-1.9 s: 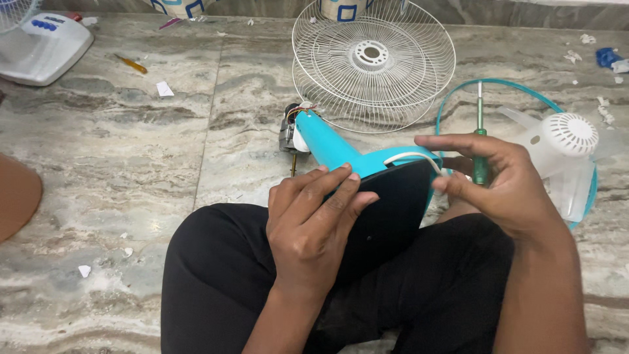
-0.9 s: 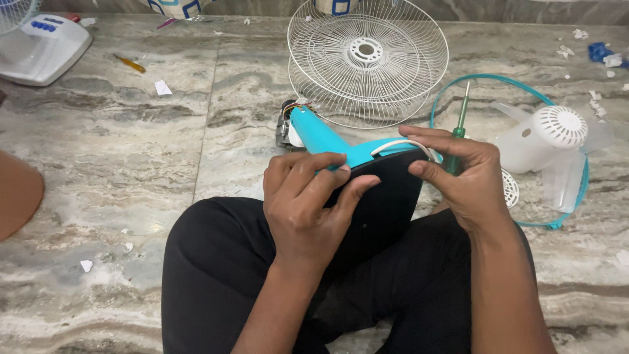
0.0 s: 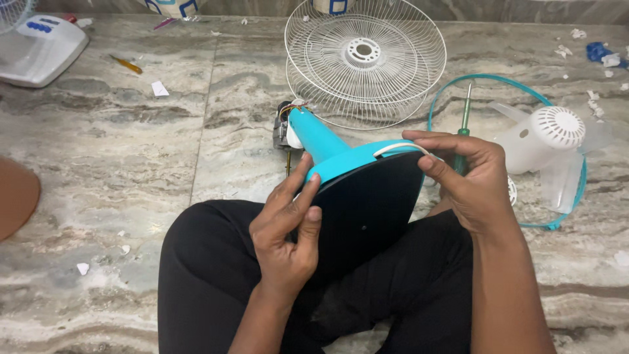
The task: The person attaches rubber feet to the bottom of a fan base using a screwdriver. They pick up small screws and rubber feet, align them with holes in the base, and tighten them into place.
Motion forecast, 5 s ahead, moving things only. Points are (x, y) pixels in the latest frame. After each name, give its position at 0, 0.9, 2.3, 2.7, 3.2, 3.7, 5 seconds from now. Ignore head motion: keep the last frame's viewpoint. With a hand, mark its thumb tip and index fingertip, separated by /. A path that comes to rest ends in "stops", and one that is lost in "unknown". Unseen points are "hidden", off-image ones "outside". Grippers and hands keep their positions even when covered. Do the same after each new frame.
teal fan base with black bottom: (359, 197) (346, 201) (346, 193) (348, 190) (346, 190) (344, 191) (310, 130)
green screwdriver: (464, 132) (452, 133) (447, 130) hidden hidden hidden (383, 174)
left hand: (321, 204)/(320, 177) (291, 189)/(293, 172) (291, 177)/(291, 168) (294, 181)/(294, 169) (294, 181)/(290, 163) (301, 181)/(277, 156) (262, 159)/(240, 141)
right hand: (418, 162)/(417, 146) (402, 152)/(401, 143) (404, 147)/(409, 139) (424, 133)/(401, 138) (405, 148)/(389, 134) (407, 141)/(399, 132) (350, 179)/(354, 165)

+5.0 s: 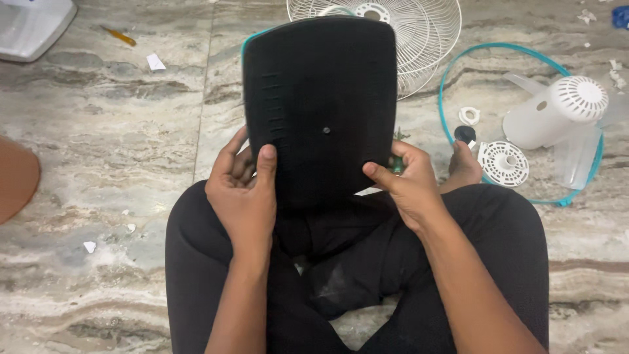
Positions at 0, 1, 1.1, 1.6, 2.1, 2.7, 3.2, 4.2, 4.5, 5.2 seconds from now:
teal fan base with black bottom: (321, 113) (288, 103) (283, 104) (285, 112) (283, 113) (285, 114) (287, 112) (285, 116) (286, 117) (272, 116)
green screwdriver: (397, 159) (361, 153) (357, 153) (352, 159) (351, 159) (362, 160) (361, 157) (357, 158) (357, 159) (352, 162)
left hand: (273, 144)/(248, 126) (250, 166)/(231, 143) (249, 167)/(228, 145) (246, 174)/(223, 144) (252, 175)/(227, 142) (250, 176)/(235, 146) (253, 179)/(230, 141) (241, 152)/(226, 141) (244, 153)/(227, 144) (224, 171)/(206, 149)
right hand: (363, 165)/(366, 150) (329, 154)/(332, 143) (324, 155)/(328, 145) (319, 163)/(326, 157) (319, 163)/(327, 152) (329, 170)/(331, 154) (326, 168)/(331, 147) (322, 163)/(328, 144) (325, 161)/(329, 142) (318, 173)/(320, 152)

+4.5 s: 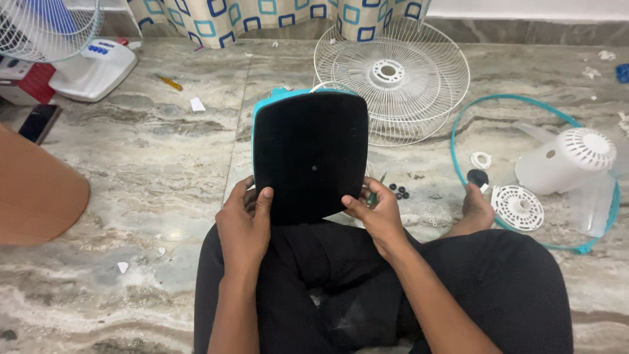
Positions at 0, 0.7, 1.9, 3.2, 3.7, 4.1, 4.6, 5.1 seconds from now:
teal fan base with black bottom: (310, 155) (297, 154) (316, 141) (317, 136) stops
green screwdriver: (374, 195) (369, 197) (423, 183) (415, 184) (409, 185) (409, 188) (411, 184) (434, 175)
left hand: (271, 187)/(255, 178) (252, 203)/(237, 182) (291, 193)/(273, 180) (288, 193)/(274, 185) stops
right hand: (343, 196)/(348, 178) (337, 207)/(339, 187) (423, 198)/(416, 181) (407, 199)/(416, 194) (406, 198)/(413, 193) (400, 206)/(409, 204) (404, 195)/(410, 193) (415, 180)/(415, 182)

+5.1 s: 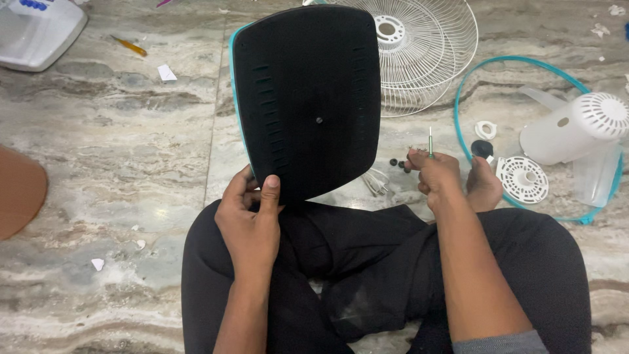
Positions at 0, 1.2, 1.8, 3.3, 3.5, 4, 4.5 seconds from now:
teal fan base with black bottom: (307, 102) (302, 99) (300, 95) (321, 100) (312, 99) (290, 97) (296, 97)
green screwdriver: (430, 148) (433, 137) (314, 189) (377, 163) (377, 156) (367, 136) (455, 117)
black rubber foot: (408, 164) (391, 134) (278, 188) hidden hidden hidden hidden
left hand: (278, 173)/(261, 165) (264, 167)/(264, 161) (259, 167)/(264, 162) (278, 186)/(255, 153) (276, 186)/(258, 154) (273, 187)/(252, 155) (275, 181)/(271, 155)
right hand: (410, 154)/(411, 156) (390, 146)/(395, 129) (277, 197)/(281, 181) (340, 148)/(381, 122) (337, 148)/(364, 117) (327, 139)/(364, 93) (428, 129)/(431, 124)

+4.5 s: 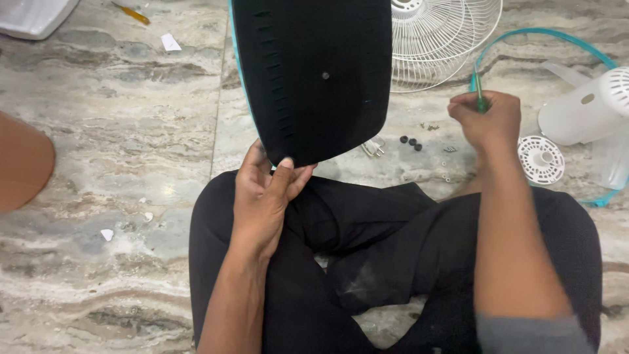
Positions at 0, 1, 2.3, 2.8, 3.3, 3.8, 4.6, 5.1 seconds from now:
teal fan base with black bottom: (314, 67) (317, 81) (323, 70) (327, 69) (326, 69) (327, 68) (330, 66) (339, 69)
green screwdriver: (480, 95) (450, 127) (329, 163) (329, 158) (323, 157) (320, 162) (332, 163) (336, 148)
left hand: (290, 157)/(286, 130) (290, 156)/(287, 132) (291, 156)/(285, 124) (290, 155)/(284, 125) (292, 156)/(287, 126) (272, 149)/(277, 126) (262, 146)/(282, 122) (297, 157)/(290, 123)
right hand: (449, 108)/(452, 102) (463, 140)/(473, 132) (298, 165)/(297, 162) (299, 162)/(300, 160) (298, 160)/(301, 159) (296, 161)/(298, 155) (300, 161)/(299, 156) (299, 155)/(304, 149)

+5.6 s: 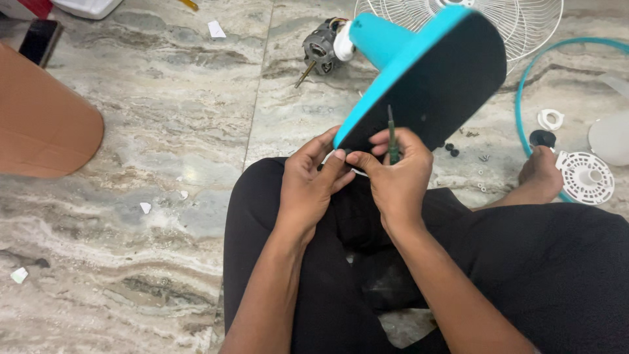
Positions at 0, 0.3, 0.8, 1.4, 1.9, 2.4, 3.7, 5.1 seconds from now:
teal fan base with black bottom: (428, 87) (434, 100) (441, 99) (407, 115) (405, 115) (393, 121) (397, 121) (399, 119)
green screwdriver: (392, 141) (418, 137) (430, 124) (410, 126) (409, 129) (391, 146) (378, 178) (375, 171)
black rubber foot: (351, 151) (358, 151) (365, 142) (349, 134) (350, 132) (330, 132) (336, 131) (339, 133)
small metal screw: hidden hidden (367, 144) (351, 137) (342, 136) (332, 135) (336, 133) (338, 133)
left hand: (343, 152)/(344, 129) (357, 154)/(351, 132) (372, 163)/(355, 112) (344, 146)/(325, 108) (350, 139)/(336, 100) (329, 132)/(312, 102) (339, 135)/(336, 113) (349, 144)/(339, 118)
right hand: (348, 153)/(373, 141) (354, 151)/(425, 121) (359, 151)/(462, 84) (349, 146)/(437, 90) (362, 145)/(410, 102) (389, 161)/(399, 139) (373, 185)/(380, 172) (372, 181)/(384, 162)

